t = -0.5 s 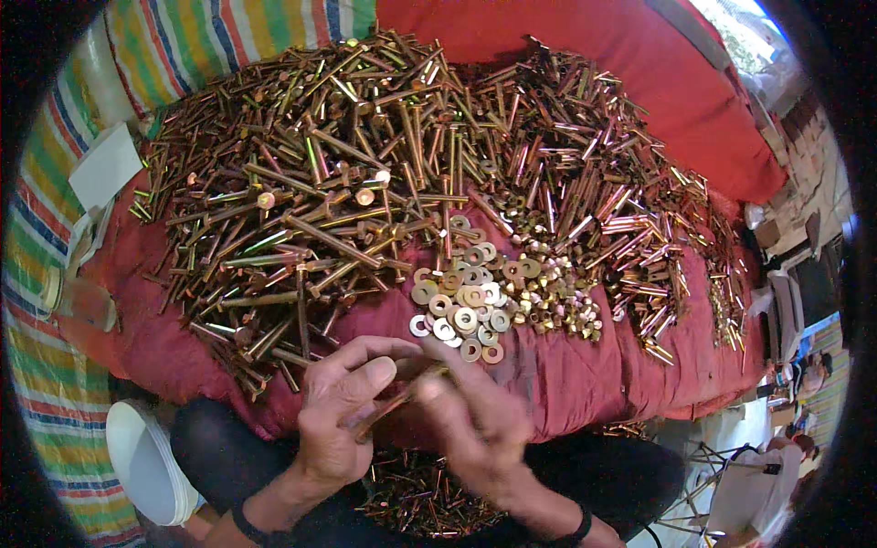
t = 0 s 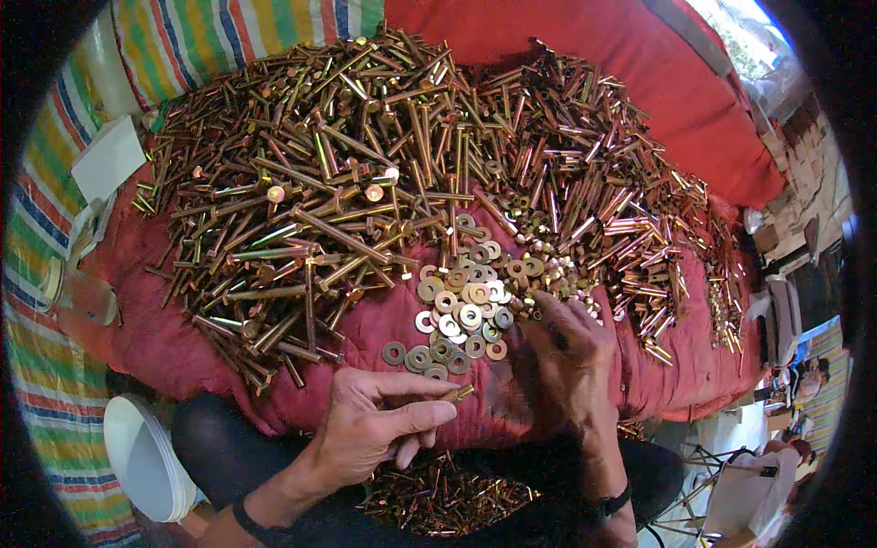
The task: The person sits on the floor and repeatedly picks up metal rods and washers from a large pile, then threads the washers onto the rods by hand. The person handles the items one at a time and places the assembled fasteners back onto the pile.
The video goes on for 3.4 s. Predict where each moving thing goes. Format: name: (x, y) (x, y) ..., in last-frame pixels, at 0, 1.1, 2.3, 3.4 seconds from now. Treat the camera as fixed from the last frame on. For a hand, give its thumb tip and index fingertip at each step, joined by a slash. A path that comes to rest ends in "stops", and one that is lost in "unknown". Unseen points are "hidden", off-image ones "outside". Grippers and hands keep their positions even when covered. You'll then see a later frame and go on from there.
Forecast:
brass-coloured bolt: (449, 396) (456, 407) (466, 423) (467, 419)
small brass-coloured nut: hidden (488, 398) (489, 418) (495, 414)
left hand: (445, 408)/(454, 393) (442, 414)/(446, 418) (448, 431)/(449, 434) (453, 435)/(453, 423)
right hand: (532, 325)/(538, 300) (494, 404)/(483, 384) (479, 436)/(481, 410) (490, 420)/(498, 397)

